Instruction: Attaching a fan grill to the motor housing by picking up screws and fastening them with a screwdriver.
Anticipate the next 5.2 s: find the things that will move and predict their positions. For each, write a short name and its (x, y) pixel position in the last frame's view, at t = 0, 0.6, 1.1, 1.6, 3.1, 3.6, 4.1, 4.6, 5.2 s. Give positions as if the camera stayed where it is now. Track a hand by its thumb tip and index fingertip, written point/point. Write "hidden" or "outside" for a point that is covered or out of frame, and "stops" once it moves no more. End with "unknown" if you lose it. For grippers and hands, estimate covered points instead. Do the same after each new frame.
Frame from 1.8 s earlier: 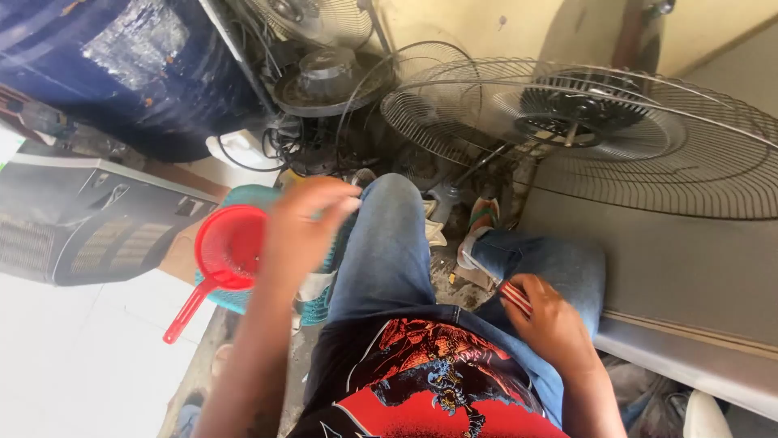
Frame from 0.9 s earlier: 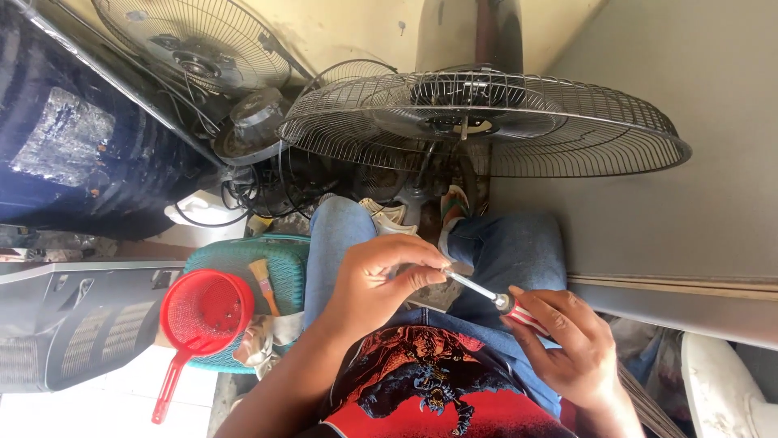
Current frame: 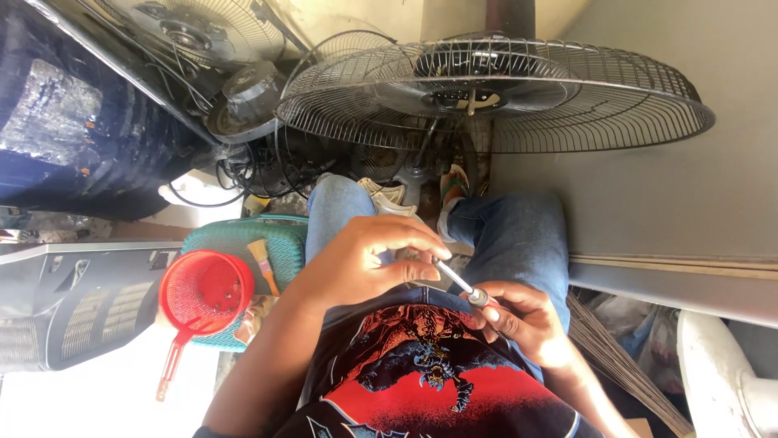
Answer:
red and white handled screwdriver: (479, 298) (498, 281) (515, 274) (517, 256) (523, 244) (526, 245) (530, 249) stops
black wire fan grill: (489, 97) (489, 97) (490, 75) (490, 50) (506, 37) (486, 39) (493, 52) stops
small metal screw: (435, 260) (469, 232) (490, 222) (495, 202) (500, 188) (505, 188) stops
left hand: (438, 275)/(447, 257) (307, 133)/(236, 103) (300, 63)/(312, 63) (290, 77)/(303, 76) (283, 73)/(298, 74) (278, 81)/(292, 80) (298, 82)/(311, 84) (296, 76)/(309, 78) (298, 75)/(306, 74)
right hand: (487, 314)/(468, 297) (505, 297)/(490, 283) (519, 293)/(506, 275) (523, 275)/(511, 256) (526, 260)/(517, 246) (529, 261)/(519, 248) (534, 266)/(524, 245) (533, 266)/(523, 247) (534, 265)/(526, 251)

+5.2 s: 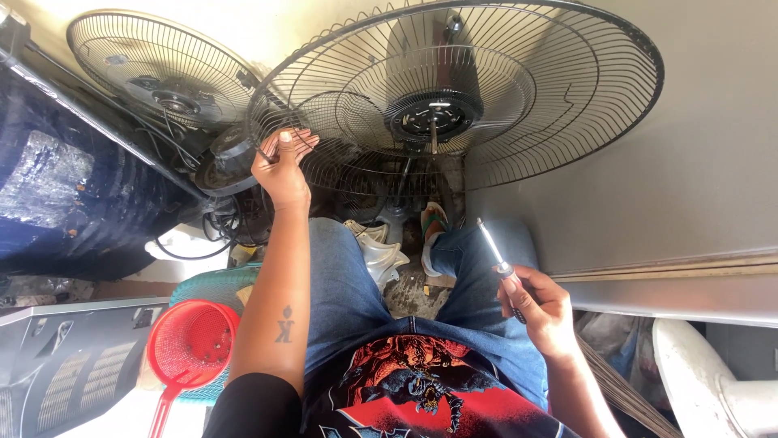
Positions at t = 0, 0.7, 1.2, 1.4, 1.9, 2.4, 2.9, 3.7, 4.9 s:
red and white handled screwdriver: (504, 270) (503, 266) (490, 252) (488, 245) (478, 260) (476, 229) (476, 220) (475, 171) (479, 163)
black wire fan grill: (452, 103) (453, 98) (452, 94) (455, 93) stops
small metal screw: (479, 220) (476, 215) (461, 202) (460, 195) (448, 214) (448, 176) (449, 164) (451, 112) (455, 105)
right hand: (508, 284)/(500, 272) (506, 279)/(498, 269) (493, 265)/(488, 256) (493, 259)/(488, 249) (482, 273)/(477, 263) (479, 243)/(474, 234) (480, 232)/(475, 225) (478, 183)/(476, 181) (481, 176)/(477, 176)

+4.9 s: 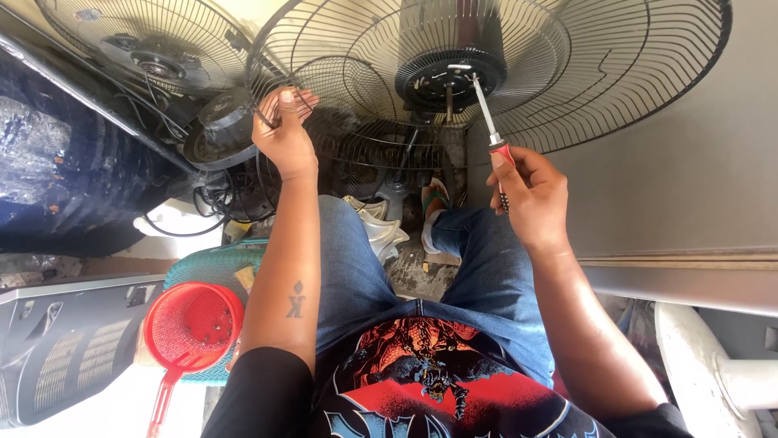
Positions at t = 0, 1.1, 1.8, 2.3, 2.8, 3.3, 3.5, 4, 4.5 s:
red and white handled screwdriver: (497, 142) (489, 135) (486, 132) (487, 126) (481, 127) (482, 126) (474, 125) (480, 126) (474, 121)
small metal screw: (474, 77) (468, 67) (466, 67) (465, 60) (470, 58) (469, 59) (471, 57) stops
right hand: (499, 157)/(494, 156) (493, 143)/(482, 146) (490, 140)/(480, 143) (488, 135)/(481, 145) (474, 139)/(467, 146) (480, 139)/(476, 155) (485, 130)/(449, 150) (511, 118)/(457, 141) (488, 123)/(460, 130)

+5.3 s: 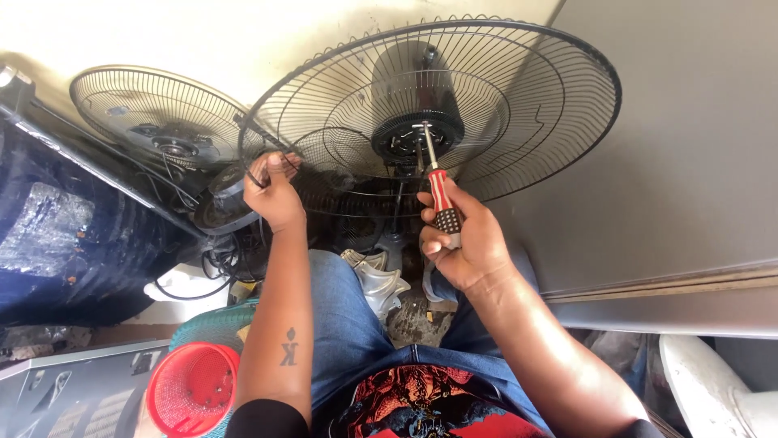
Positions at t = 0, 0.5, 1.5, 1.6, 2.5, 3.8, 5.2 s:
right hand: (447, 179)/(423, 197) (437, 185)/(417, 196) (432, 191)/(432, 201) (437, 187)/(429, 200) (456, 181)/(431, 199) (444, 187)/(442, 200) (445, 181)/(428, 191)

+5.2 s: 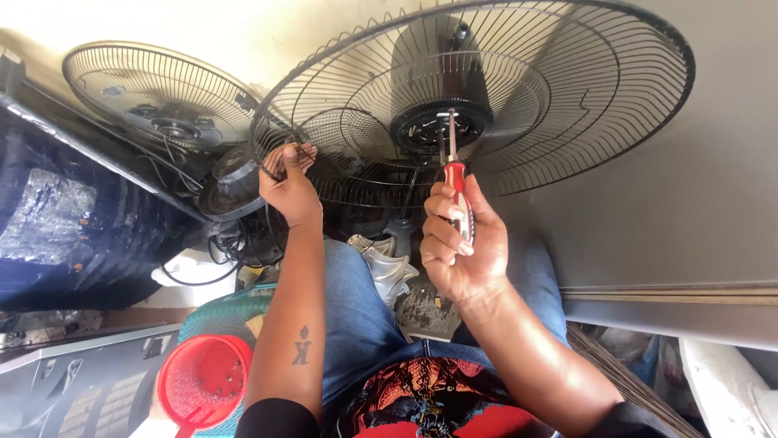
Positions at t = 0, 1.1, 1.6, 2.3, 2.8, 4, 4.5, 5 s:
red and white handled screwdriver: (455, 173) (454, 184) (454, 187) (453, 193) (466, 204) (455, 175) (477, 180) (464, 178)
black wire fan grill: (464, 105) (464, 120) (467, 121) (467, 127) (464, 123) (464, 123) (454, 120) (455, 111)
small metal screw: (452, 112) (455, 124) (457, 125) (455, 128) (455, 139) (456, 110) (460, 121) (455, 116)
left hand: (288, 148)/(296, 146) (287, 145)/(293, 144) (284, 150)/(292, 149) (286, 158)/(285, 154) (327, 265)/(306, 257) (354, 274)/(342, 263) (299, 173)/(301, 170) (333, 181)/(334, 177)
right hand: (470, 180)/(452, 192) (467, 188)/(448, 203) (466, 187)/(446, 205) (455, 197)/(435, 212) (464, 215)/(460, 227) (460, 182)/(449, 207) (484, 180)/(469, 205) (467, 177)/(451, 204)

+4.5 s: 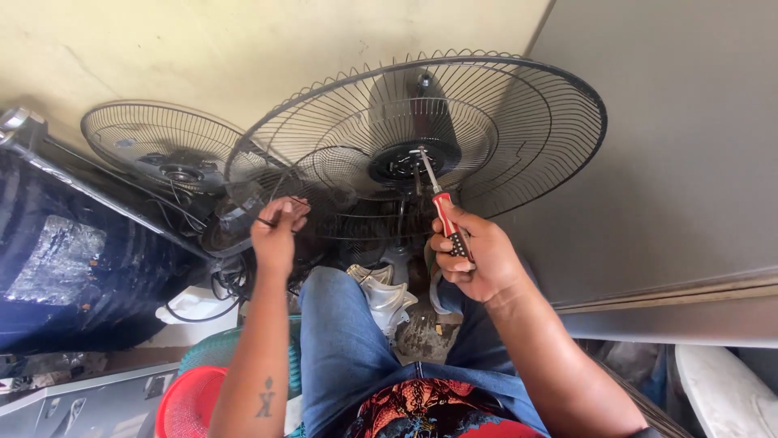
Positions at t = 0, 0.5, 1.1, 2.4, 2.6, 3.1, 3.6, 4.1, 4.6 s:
red and white handled screwdriver: (441, 201) (430, 199) (426, 201) (421, 214) (393, 268) (447, 300) (446, 299) (462, 323) (422, 347)
black wire fan grill: (416, 148) (424, 142) (426, 139) (423, 153) (422, 147) (420, 160) (417, 168) stops
left hand: (289, 204)/(290, 201) (322, 211)/(324, 207) (316, 207)/(319, 204) (317, 204)/(319, 201) (316, 204)/(317, 201) (316, 203)/(317, 202) (315, 207)/(313, 205) (355, 294)/(345, 284) (355, 366)/(345, 338)
right hand: (447, 200)/(436, 224) (432, 198)/(421, 224) (429, 199)/(416, 224) (429, 212)/(413, 233) (400, 267)/(385, 294) (449, 303)/(443, 322) (447, 297)/(438, 319) (458, 330)/(455, 342) (427, 368)/(436, 356)

